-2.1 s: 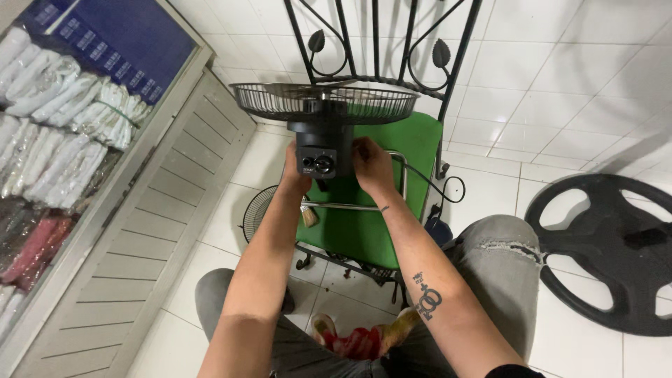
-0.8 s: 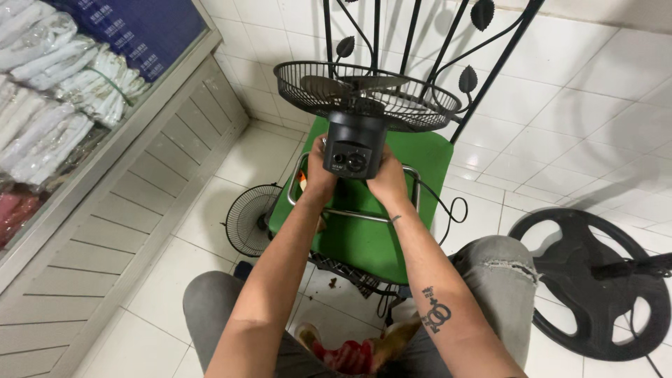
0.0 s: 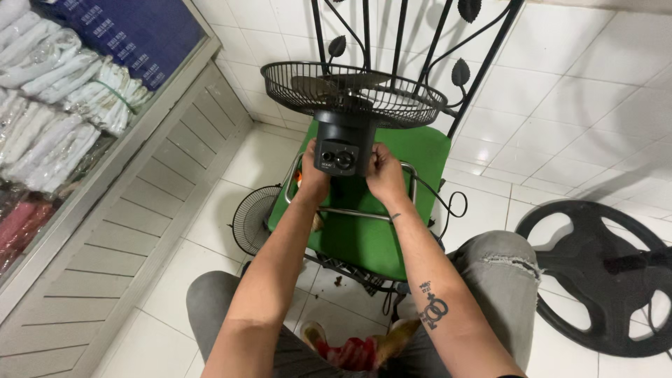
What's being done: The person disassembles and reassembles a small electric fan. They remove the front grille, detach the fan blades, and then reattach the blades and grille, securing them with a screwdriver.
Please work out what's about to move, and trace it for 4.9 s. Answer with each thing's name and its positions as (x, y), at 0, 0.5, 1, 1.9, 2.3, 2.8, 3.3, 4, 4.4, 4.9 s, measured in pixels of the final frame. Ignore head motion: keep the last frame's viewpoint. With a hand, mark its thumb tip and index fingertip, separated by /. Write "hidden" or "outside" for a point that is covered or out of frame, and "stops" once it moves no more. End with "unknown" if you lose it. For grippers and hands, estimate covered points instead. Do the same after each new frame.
small black electric fan: (346, 123) (343, 124) (343, 128) (345, 126) (346, 124) (345, 122) (346, 124) (347, 122) (348, 119) (360, 113)
left hand: (332, 147)/(331, 139) (327, 145)/(330, 141) (321, 140)/(330, 139) (327, 145)/(331, 141) (331, 145)/(333, 140) (333, 147)/(330, 137) (332, 148)/(330, 139) (333, 148)/(331, 140) (334, 145)/(332, 137) (314, 152)/(309, 140)
right hand: (371, 156)/(365, 153) (365, 152)/(366, 150) (369, 157)/(367, 153) (373, 162)/(372, 156) (370, 157)/(366, 154) (369, 158)/(363, 158) (371, 162)/(368, 155) (371, 158)/(369, 151) (362, 153)/(360, 157) (364, 181)/(373, 164)

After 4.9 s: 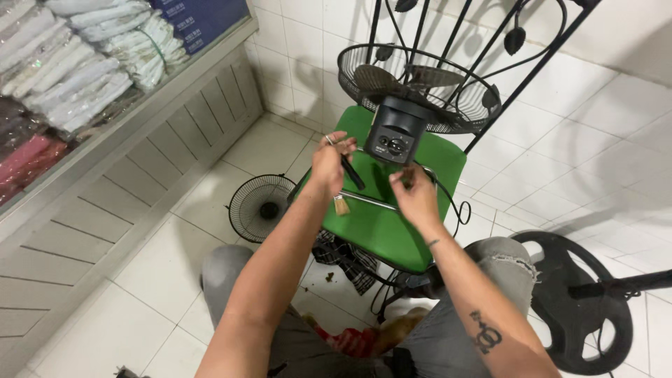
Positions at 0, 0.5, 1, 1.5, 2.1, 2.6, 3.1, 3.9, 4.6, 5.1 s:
black-handled screwdriver: (407, 181) (423, 196) (426, 186) (436, 160) hidden hidden hidden hidden (427, 176) (410, 185)
left hand: (346, 145)/(343, 133) (342, 135)/(323, 110) (340, 149)/(332, 134) (353, 201)/(342, 171) (385, 232)/(376, 214) (425, 223)/(409, 210) (418, 217)/(403, 200) (376, 153)/(368, 127) (373, 167)/(366, 151) (370, 169)/(365, 152)
right hand: (393, 177)/(401, 165) (416, 204)/(417, 201) (426, 190)/(447, 183) (440, 169)/(446, 151) (428, 144)/(432, 137) (405, 119)/(404, 104) (433, 143)/(442, 138) (408, 146)/(416, 140) (420, 172)/(422, 162) (401, 185)/(408, 178)

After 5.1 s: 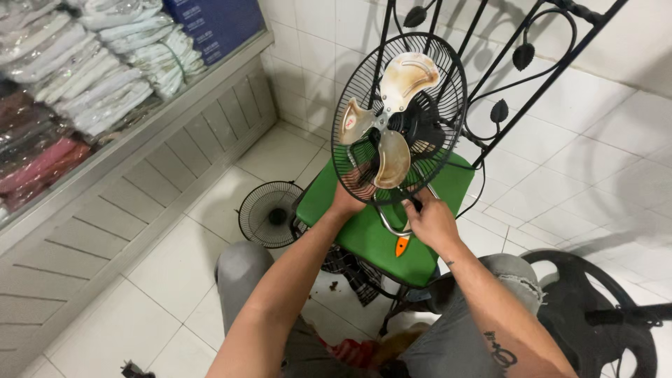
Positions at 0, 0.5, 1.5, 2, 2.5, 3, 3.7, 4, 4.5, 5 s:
left hand: (376, 183)/(372, 166) (374, 182)/(376, 169) (327, 160)/(305, 131) (318, 119)/(256, 92) (332, 137)/(281, 106) (338, 151)/(278, 120) (349, 188)/(340, 173) (376, 182)/(370, 163) stops

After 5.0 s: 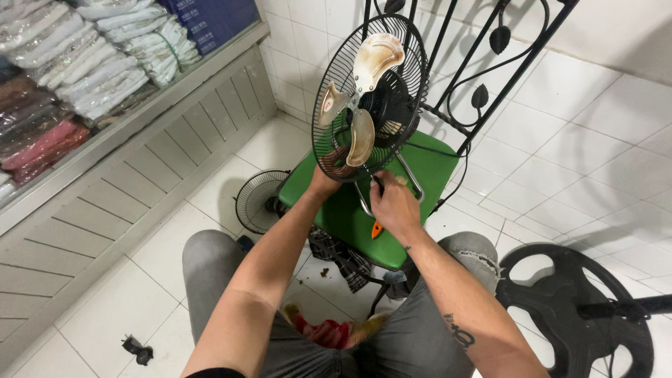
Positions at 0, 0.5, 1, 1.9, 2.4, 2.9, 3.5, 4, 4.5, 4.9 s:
small black electric fan: (376, 106) (378, 107) (381, 109) (365, 96) (365, 97) (366, 96) (369, 85) (369, 86) (356, 90) (406, 66)
black-handled screwdriver: (377, 181) (375, 175) (378, 176) hidden hidden hidden hidden hidden (373, 192) (278, 196)
left hand: (355, 164)/(351, 147) (355, 165)/(352, 150) (354, 163)/(350, 151) (358, 163)/(355, 149) (363, 163)/(359, 147) (365, 161)/(362, 147) (367, 157)/(355, 125) (371, 159)/(353, 126) (346, 163)/(343, 139) (242, 181)/(238, 177)
right hand: (375, 182)/(379, 174) (377, 184)/(382, 176) (374, 176)/(376, 179) (371, 191)/(373, 193) (380, 183)/(377, 188) (379, 174)/(377, 181) (381, 182)/(385, 185) (383, 181)/(382, 176) (360, 186)/(367, 182) (271, 198)/(278, 193)

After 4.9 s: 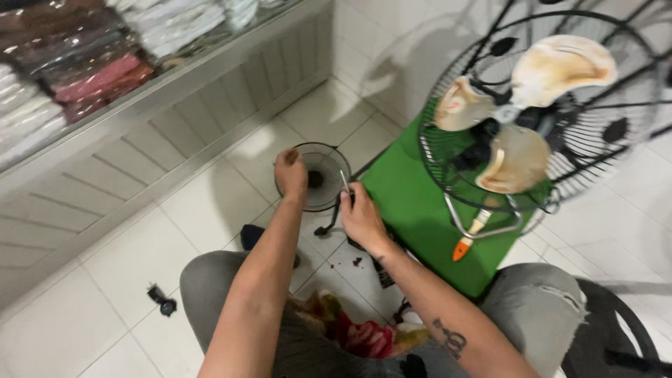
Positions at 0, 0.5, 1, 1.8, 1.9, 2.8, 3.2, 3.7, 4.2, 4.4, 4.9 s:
round black wire front grille: (314, 177) (314, 177) (304, 174) (347, 107) (355, 134) (526, 131) (509, 151) (568, 119) (561, 124) (557, 127) (548, 111)
black-handled screwdriver: (349, 190) (313, 189) (312, 189) (482, 147) (566, 182) (639, 231) (657, 217) (669, 211) (656, 209) (662, 207) (646, 196)
left hand: (299, 156)/(294, 149) (284, 199)/(272, 202) (283, 204)/(281, 205) (278, 120)/(286, 121) (295, 119)/(302, 122) (486, 30)/(490, 36) (490, 45)/(488, 67) (456, 82)/(466, 86) (456, 72)/(462, 69) (464, 61)/(470, 54) (460, 48)/(462, 62)
right hand: (342, 192)/(348, 186) (308, 190)/(308, 194) (307, 195)/(310, 196) (432, 149)/(512, 77) (482, 204)/(604, 108) outside/(642, 220) outside/(640, 204) outside outside/(662, 190) outside/(664, 191) outside/(669, 163)

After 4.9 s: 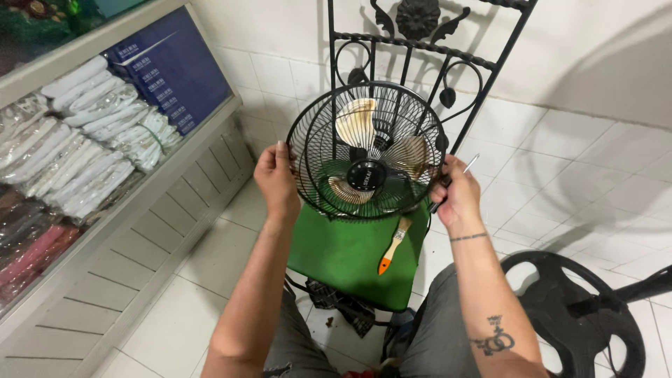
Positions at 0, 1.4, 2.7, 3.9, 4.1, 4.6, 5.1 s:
small black electric fan: (376, 159) (376, 159) (376, 159) (382, 143) stops
round black wire front grille: (366, 155) (386, 151) (381, 154) stops
black-handled screwdriver: (448, 183) (415, 214) (410, 222) (448, 152) stops
left hand: (282, 144)/(291, 150) (369, 75)/(373, 71) (353, 133)/(322, 110) (355, 169)/(299, 146) (355, 168)/(299, 146) (350, 163)/(305, 146) (348, 165)/(309, 149)
right hand: (454, 162)/(447, 158) (408, 202)/(411, 213) (402, 207)/(401, 217) (425, 147)/(457, 129) (424, 146)/(454, 128) (426, 147)/(456, 130) (425, 148)/(443, 131)

